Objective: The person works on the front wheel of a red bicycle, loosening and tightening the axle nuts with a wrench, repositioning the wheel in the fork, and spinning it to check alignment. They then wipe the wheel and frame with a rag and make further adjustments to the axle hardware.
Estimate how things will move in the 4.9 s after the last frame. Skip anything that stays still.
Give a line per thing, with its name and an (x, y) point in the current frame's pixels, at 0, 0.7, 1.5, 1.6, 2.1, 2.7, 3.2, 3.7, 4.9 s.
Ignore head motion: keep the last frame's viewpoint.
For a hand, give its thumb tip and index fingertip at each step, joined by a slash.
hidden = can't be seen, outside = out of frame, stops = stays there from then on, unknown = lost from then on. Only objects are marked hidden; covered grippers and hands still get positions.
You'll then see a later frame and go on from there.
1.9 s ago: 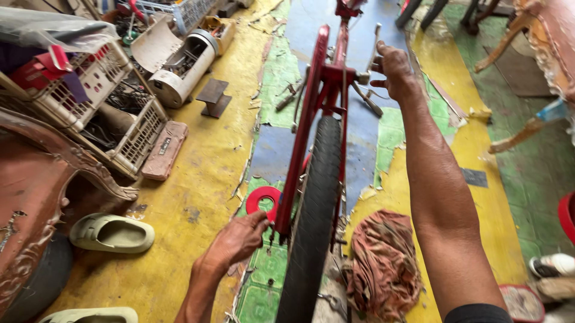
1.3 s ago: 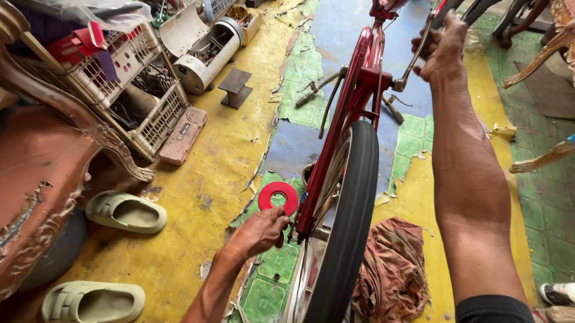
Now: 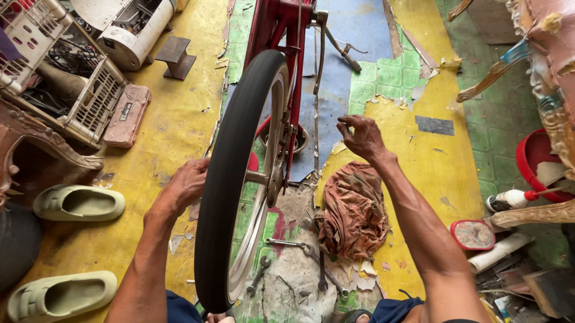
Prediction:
bicycle rear wheel with black tire: (244, 179) (229, 176) stops
left hand: (224, 166)/(225, 166) (205, 173)/(210, 168) (194, 171)/(198, 164) (190, 172)/(197, 167) (187, 172)/(199, 171) (187, 175)/(196, 170) (182, 174)/(195, 169) (173, 178)/(188, 173) (207, 170)/(211, 163)
right hand: (338, 126)/(338, 120) (297, 148)/(302, 124) (285, 153)/(291, 124) (284, 152)/(291, 124) (285, 153)/(292, 125) (283, 152)/(291, 126) (282, 151)/(290, 125) (284, 151)/(292, 124) (299, 146)/(305, 124)

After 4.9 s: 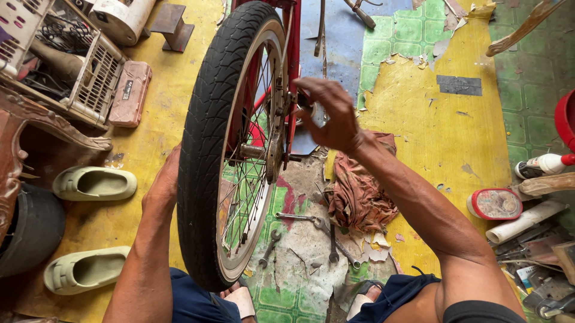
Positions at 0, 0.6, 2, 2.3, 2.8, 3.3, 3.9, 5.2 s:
bicycle rear wheel with black tire: (232, 148) (229, 148) (239, 147) (241, 148) (240, 147) (239, 149) (241, 148) (245, 147)
metal bicycle crank arm: (321, 24) (321, 24) (321, 24) (321, 24) (321, 24) (317, 0) (316, 8) (316, 8)
left hand: (200, 143)/(206, 135) (188, 144)/(193, 135) (219, 145)/(228, 146) (221, 142)/(231, 145) (223, 148)/(229, 150) (222, 144)/(230, 141) (221, 140)/(227, 137) (223, 140)/(228, 146)
right hand: (296, 111)/(300, 84) (356, 175)/(350, 161) (370, 146)/(365, 131) (358, 155)/(360, 140) (329, 113)/(335, 121) (315, 50)/(320, 39) (352, 146)/(354, 137) (352, 152)/(362, 146)

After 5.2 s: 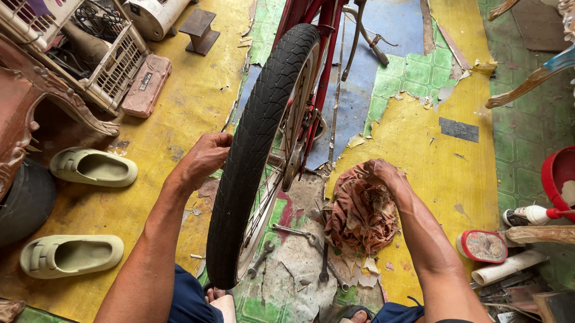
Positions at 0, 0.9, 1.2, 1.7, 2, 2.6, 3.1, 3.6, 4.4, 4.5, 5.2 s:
bicycle rear wheel with black tire: (262, 156) (261, 157) (262, 156) (260, 157) (238, 151) (245, 159) (259, 157) (257, 156) (225, 148) (222, 146) (232, 151)
left hand: (244, 146)/(246, 152) (243, 148)/(249, 149) (244, 147)/(251, 147) (237, 144)/(246, 145) (217, 135)/(228, 130) (226, 123)/(242, 121) (242, 126)/(258, 125) (237, 130)/(252, 130) (229, 139)/(237, 131) (229, 140)/(237, 133) (232, 139)/(241, 135)
right hand: (356, 177)/(366, 173) (361, 177)/(363, 173) (360, 176)/(363, 170) (357, 177)/(365, 168) (366, 155)/(363, 150) (392, 185)/(398, 181) (371, 190)/(374, 187) (377, 181)/(376, 179) (372, 170)/(368, 169) (372, 166)/(368, 167) (377, 176)/(372, 174)

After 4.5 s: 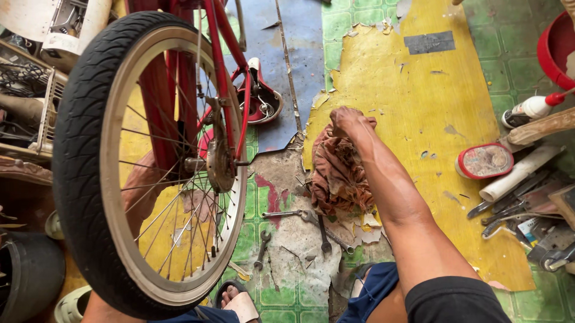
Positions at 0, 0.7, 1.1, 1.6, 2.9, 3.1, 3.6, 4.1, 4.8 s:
bicycle rear wheel with black tire: (151, 164) (162, 166) (178, 166) (196, 150) (200, 160) (200, 163) (197, 162) (195, 161) (213, 161)
metal bicycle crank arm: (240, 22) (240, 22) (240, 22) (240, 22) (240, 22) (240, 22) outside outside outside
left hand: (151, 157)/(165, 144) (154, 155)/(167, 145) (145, 163)/(158, 155) (161, 137)/(170, 151) (154, 129)/(168, 146) (152, 127)/(168, 134) (159, 129)/(167, 128) (156, 123)/(165, 134) (145, 124)/(164, 134)
right hand: (336, 121)/(334, 123) (345, 129)/(340, 128) (320, 150)/(320, 141) (289, 188)/(301, 185) (297, 142)/(306, 146) (269, 121)/(282, 130) (245, 39)/(246, 47) (232, 21)/(240, 39) (236, 35)/(240, 42)

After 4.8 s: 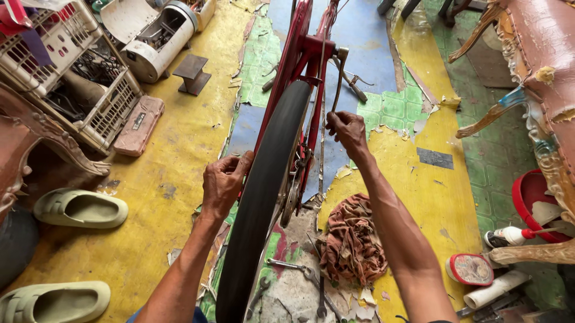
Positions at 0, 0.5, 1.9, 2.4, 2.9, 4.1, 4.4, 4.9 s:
bicycle rear wheel with black tire: (265, 199) (257, 191) (255, 197) (259, 198) (267, 198) stops
metal bicycle crank arm: (339, 83) (336, 79) (344, 66) (338, 62) (340, 66) (336, 91) stops
left hand: (250, 155)/(251, 166) (253, 153)/(249, 168) (241, 147)/(242, 176) (242, 149)/(244, 175) (241, 154)/(245, 173) (245, 160)/(248, 161) (248, 161)/(251, 158) (253, 172)/(249, 153)
right hand: (328, 113)/(326, 117) (335, 109)/(334, 119) (360, 91)/(359, 97) (337, 110)/(337, 114) (330, 113)/(329, 118) (329, 127)/(327, 137) (332, 144)/(330, 152) (323, 150)/(321, 161)

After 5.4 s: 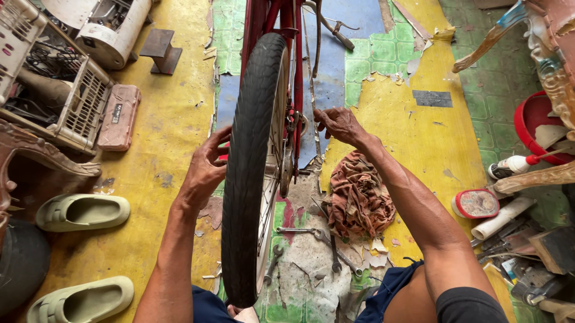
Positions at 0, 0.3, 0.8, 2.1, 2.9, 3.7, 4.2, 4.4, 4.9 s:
bicycle rear wheel with black tire: (255, 169) (256, 170) (257, 166) (263, 143) stops
green-handled screwdriver: hidden hidden hidden hidden hidden (412, 147) outside hidden hidden
left hand: (243, 161)/(236, 126) (238, 155)/(238, 125) (236, 148)/(239, 128) (214, 109)/(215, 100) (208, 149)/(199, 143) (134, 196)/(134, 201) unknown
right hand: (312, 110)/(313, 122) (309, 110)/(311, 123) (317, 144)/(338, 151) outside (324, 208)/(327, 212) (375, 111)/(368, 125) outside/(358, 4) unknown

